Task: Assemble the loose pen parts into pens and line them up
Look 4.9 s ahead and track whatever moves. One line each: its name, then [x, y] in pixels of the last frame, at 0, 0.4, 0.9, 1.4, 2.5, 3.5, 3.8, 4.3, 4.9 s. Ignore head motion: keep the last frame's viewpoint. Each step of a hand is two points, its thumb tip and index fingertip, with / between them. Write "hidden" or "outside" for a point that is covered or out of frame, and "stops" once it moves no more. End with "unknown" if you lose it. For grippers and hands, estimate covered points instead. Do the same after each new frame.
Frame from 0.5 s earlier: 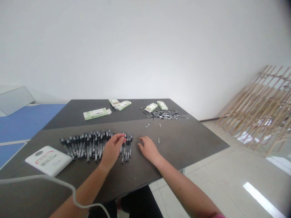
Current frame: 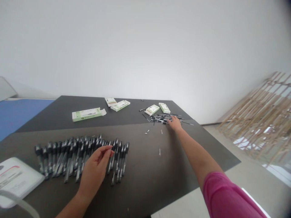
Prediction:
clear pen barrel with black grip: hidden hidden hidden [172, 135] [155, 156] [175, 154] [173, 154] [169, 181] [168, 190]
clear pen barrel with black grip: hidden [159, 124] [153, 134] stops
uncapped pen with silver tip: hidden hidden [163, 137] [169, 141] stops
thin pen refill: hidden hidden hidden hidden hidden [154, 120] [160, 123] [139, 172] [135, 187]
left hand: [111, 150]/[112, 148] [112, 152]/[113, 150] [114, 153]/[114, 149] [113, 153]/[114, 149] [122, 155]/[121, 149] [160, 126]/[159, 122] [154, 130]/[152, 130] [119, 178]/[117, 179] [113, 190]/[109, 188]
right hand: [168, 120]/[170, 116] [163, 124]/[163, 122] [163, 136]/[163, 131] [172, 134]/[170, 135] [158, 162]/[156, 162] [177, 160]/[173, 161] [175, 160]/[172, 160] [172, 186]/[169, 184] [173, 197]/[169, 192]

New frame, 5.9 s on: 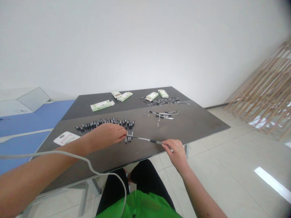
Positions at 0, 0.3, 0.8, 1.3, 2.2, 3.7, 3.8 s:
clear pen barrel with black grip: [161, 143] [160, 144] [156, 145] [178, 135] [175, 127] [155, 135] [156, 135]
small silver pen tip: [145, 114] [145, 114] [145, 114] [144, 115] [143, 115] [147, 123] [148, 124]
left hand: [126, 136]/[123, 137] [127, 137]/[124, 139] [144, 138]/[148, 129] [148, 113]/[149, 111] [144, 115]/[143, 116] [146, 121]/[147, 123] [148, 123]/[148, 124]
right hand: [163, 145]/[162, 145] [163, 146]/[161, 146] [157, 149]/[155, 148] [177, 139]/[176, 137] [175, 130]/[173, 129] [158, 140]/[155, 138] [158, 140]/[155, 138]

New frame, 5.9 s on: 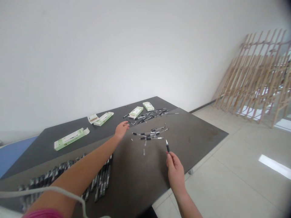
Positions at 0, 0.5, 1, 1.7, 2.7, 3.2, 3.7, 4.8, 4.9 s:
clear pen barrel with black grip: hidden [169, 153] [169, 153] [166, 153] [166, 153] [164, 123] [157, 125] [103, 182] [107, 181]
left hand: [129, 125]/[129, 122] [144, 118]/[143, 118] [144, 118]/[145, 117] [125, 140]/[128, 136] outside [72, 176]/[81, 165] [97, 169]/[103, 162] [101, 178]/[107, 171] [100, 177]/[105, 172]

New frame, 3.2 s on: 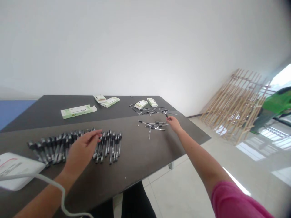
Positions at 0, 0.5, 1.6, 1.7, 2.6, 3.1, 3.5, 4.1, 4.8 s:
clear pen barrel with black grip: [168, 118] [159, 119] [134, 143] [137, 143] [130, 148] [128, 142] [126, 145] stops
clear pen barrel with black grip: hidden hidden hidden hidden hidden [153, 128] [153, 128] [155, 130] [166, 140]
clear pen cap with black clip: hidden hidden [122, 140] [120, 140] [123, 147] hidden hidden hidden hidden
left hand: [97, 137]/[100, 133] [115, 138]/[117, 135] [123, 144]/[125, 141] [122, 143]/[123, 141] [125, 147]/[128, 146] [113, 139]/[116, 136] [114, 140]/[117, 137] [114, 141]/[117, 138] unknown
right hand: [166, 120]/[166, 121] [157, 121]/[158, 121] [136, 139]/[130, 147] [138, 142]/[134, 147] [134, 149]/[130, 150] [130, 146]/[128, 145] [142, 137]/[142, 135] [159, 133]/[156, 132] [164, 140]/[162, 141]

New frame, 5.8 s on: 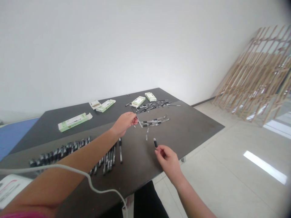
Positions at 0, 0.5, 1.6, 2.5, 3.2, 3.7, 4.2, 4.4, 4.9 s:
clear pen barrel with black grip: [157, 149] [152, 167] [170, 145] [170, 143] [170, 144] [170, 144] [168, 144] [164, 149] [160, 147]
clear pen barrel with black grip: [141, 123] [141, 123] [141, 123] [136, 129] stops
thin pen refill: [138, 120] [134, 148] hidden hidden hidden hidden hidden hidden hidden
small silver pen tip: [135, 127] [135, 127] [135, 127] [135, 127] [135, 127] [135, 131] [136, 136] [146, 140] [139, 145]
left hand: [136, 115]/[137, 118] [140, 134]/[140, 138] [138, 123]/[139, 120] [144, 134]/[147, 130] [139, 113]/[140, 110] [139, 134]/[136, 136] [136, 137]/[137, 138] [145, 139]/[144, 140] [140, 143]/[139, 143]
right hand: [157, 151]/[156, 151] [153, 167]/[152, 167] [168, 148]/[167, 148] [168, 146]/[166, 146] [168, 146]/[167, 145] [168, 146]/[167, 145] [167, 145]/[166, 144] [162, 151]/[161, 150] [159, 146]/[158, 146]

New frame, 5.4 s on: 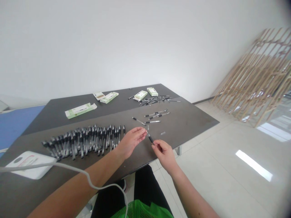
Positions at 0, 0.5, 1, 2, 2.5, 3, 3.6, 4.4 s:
clear pen barrel with black grip: [153, 143] [153, 142] [152, 146] [162, 153] [171, 148] [179, 144] [172, 134] [171, 137]
clear plastic pen cap: [163, 133] [163, 133] [163, 133] [163, 133] [165, 133] [151, 130] [140, 127] [140, 127]
left hand: [145, 131]/[145, 132] [148, 134]/[149, 135] [149, 136]/[151, 138] [161, 139]/[163, 144] [164, 134]/[165, 133] [151, 131]/[151, 132] [134, 118]/[135, 116] [141, 100]/[142, 99]
right hand: [153, 146]/[152, 147] [154, 144]/[149, 146] [152, 146]/[150, 145] [162, 150]/[158, 151] [172, 144]/[168, 147] [179, 140]/[175, 142] [170, 132]/[167, 134] [169, 136]/[166, 136]

